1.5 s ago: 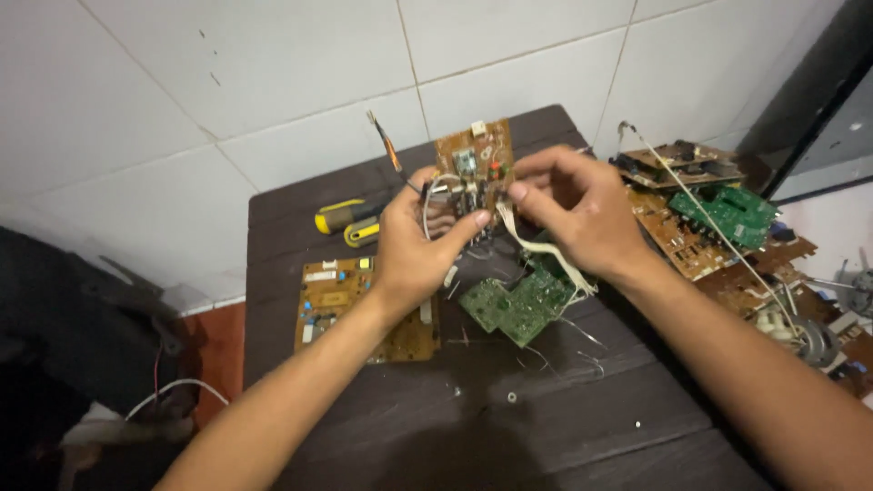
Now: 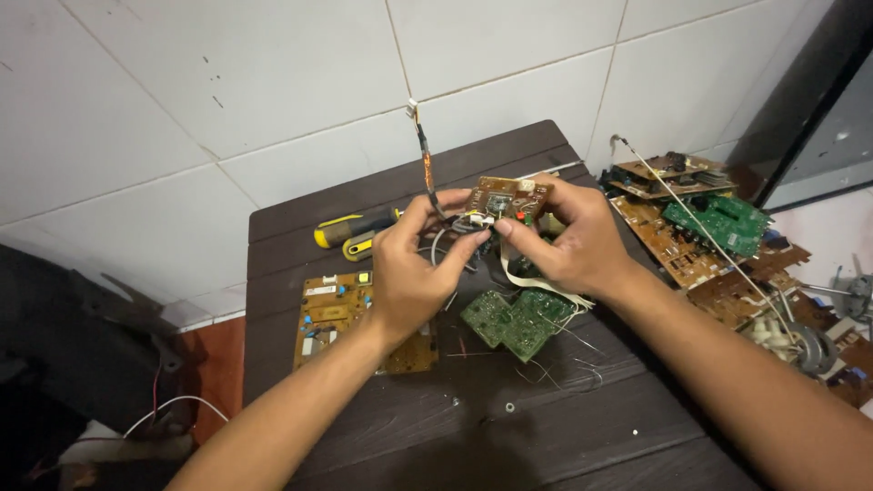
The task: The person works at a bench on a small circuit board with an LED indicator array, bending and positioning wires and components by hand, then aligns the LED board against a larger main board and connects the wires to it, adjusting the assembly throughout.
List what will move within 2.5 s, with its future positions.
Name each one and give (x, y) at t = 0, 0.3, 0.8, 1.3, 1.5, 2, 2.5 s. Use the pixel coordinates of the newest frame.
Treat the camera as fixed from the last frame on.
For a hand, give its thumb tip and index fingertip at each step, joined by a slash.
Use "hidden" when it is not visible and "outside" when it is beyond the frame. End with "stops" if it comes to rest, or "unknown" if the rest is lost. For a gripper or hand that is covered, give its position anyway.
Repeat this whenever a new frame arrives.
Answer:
left hand: (487, 231)/(467, 193) (484, 229)/(465, 193) (487, 232)/(468, 194) (487, 236)/(463, 186) (489, 236)/(464, 186) (487, 238)/(463, 185) (473, 223)/(423, 171)
right hand: (500, 228)/(507, 213) (497, 227)/(505, 220) (496, 226)/(502, 219) (499, 219)/(507, 216) (499, 219)/(510, 222) (501, 220)/(507, 225) (534, 178)/(529, 213)

